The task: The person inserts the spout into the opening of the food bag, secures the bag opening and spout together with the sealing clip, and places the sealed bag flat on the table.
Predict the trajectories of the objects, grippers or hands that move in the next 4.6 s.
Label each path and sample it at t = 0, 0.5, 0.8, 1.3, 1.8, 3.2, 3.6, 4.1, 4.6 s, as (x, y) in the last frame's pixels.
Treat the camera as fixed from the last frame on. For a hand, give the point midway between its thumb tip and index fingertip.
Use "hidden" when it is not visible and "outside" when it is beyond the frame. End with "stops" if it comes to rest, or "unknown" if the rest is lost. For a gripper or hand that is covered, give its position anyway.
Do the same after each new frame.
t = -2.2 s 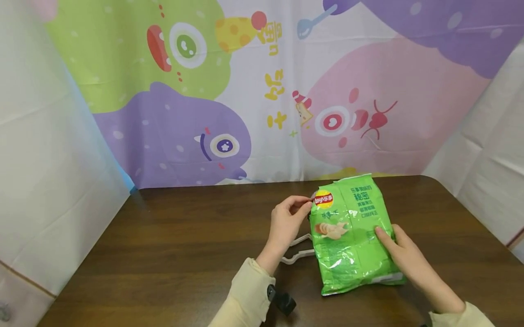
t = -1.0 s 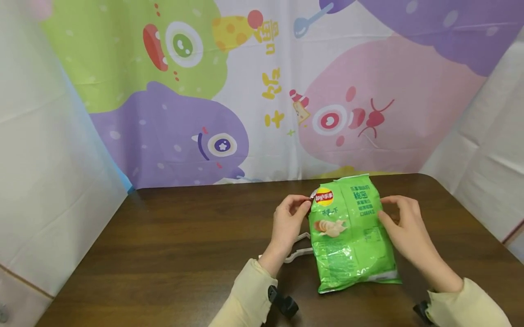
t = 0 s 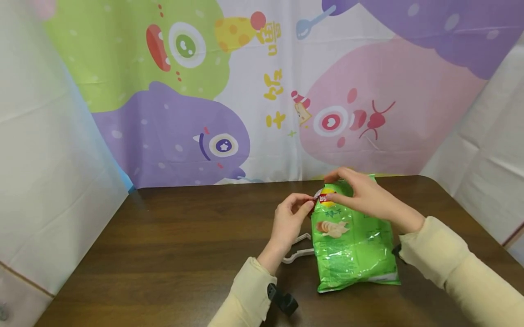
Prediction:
white sealing clip: (298, 248) (298, 248) (298, 248) (298, 248) (298, 248) (293, 250) (292, 249) (290, 249) (288, 239)
left hand: (308, 199) (309, 198) (308, 198) (307, 199) (298, 203) (286, 245) (284, 246) (278, 255) (275, 238)
right hand: (321, 189) (316, 202) (317, 201) (315, 198) (317, 197) (319, 197) (320, 197) stops

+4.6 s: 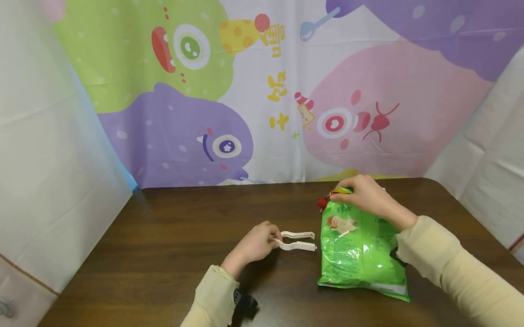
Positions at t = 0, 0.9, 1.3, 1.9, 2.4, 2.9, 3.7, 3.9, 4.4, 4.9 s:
green chip bag: (361, 241) (361, 240) (358, 240) (353, 238) (349, 238) (348, 238) (349, 239) (349, 239) (348, 239) (344, 239)
white sealing clip: (291, 241) (304, 225) (310, 221) (316, 212) (321, 208) (319, 205) stops
red spout: (323, 203) (323, 202) (320, 202) (316, 200) (312, 201) (310, 202) stops
left hand: (277, 239) (291, 229) (296, 225) (302, 218) (308, 214) (303, 212) (303, 215) (305, 214) (303, 215) (301, 216)
right hand: (326, 198) (330, 197) (329, 197) (323, 196) (318, 196) (320, 195) (319, 195) (320, 193) (317, 193) (319, 183)

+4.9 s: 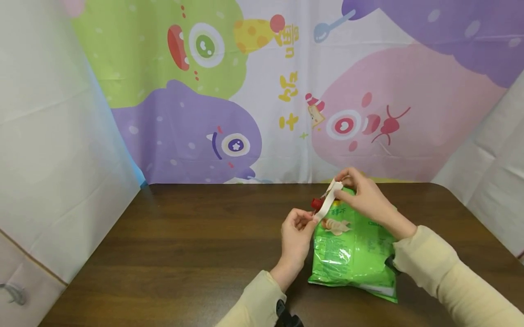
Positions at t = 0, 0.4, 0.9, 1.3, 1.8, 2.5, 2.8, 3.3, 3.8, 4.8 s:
green chip bag: (353, 240) (352, 241) (352, 240) (352, 241) (352, 241) (350, 241) (348, 240) (343, 237) (339, 235) (329, 232)
white sealing clip: (326, 205) (325, 205) (325, 205) (325, 206) (325, 206) (323, 204) (321, 204) (315, 201) (310, 200) (299, 200)
red spout: (316, 203) (316, 203) (315, 204) (315, 204) (316, 205) (312, 204) (311, 204) (306, 202) (301, 201) (291, 200)
left hand: (309, 216) (307, 217) (308, 217) (308, 218) (308, 218) (306, 218) (304, 217) (299, 213) (296, 212) (285, 208)
right hand: (328, 184) (328, 178) (325, 184) (326, 185) (326, 186) (325, 185) (334, 184) (347, 189) (356, 200) (344, 220)

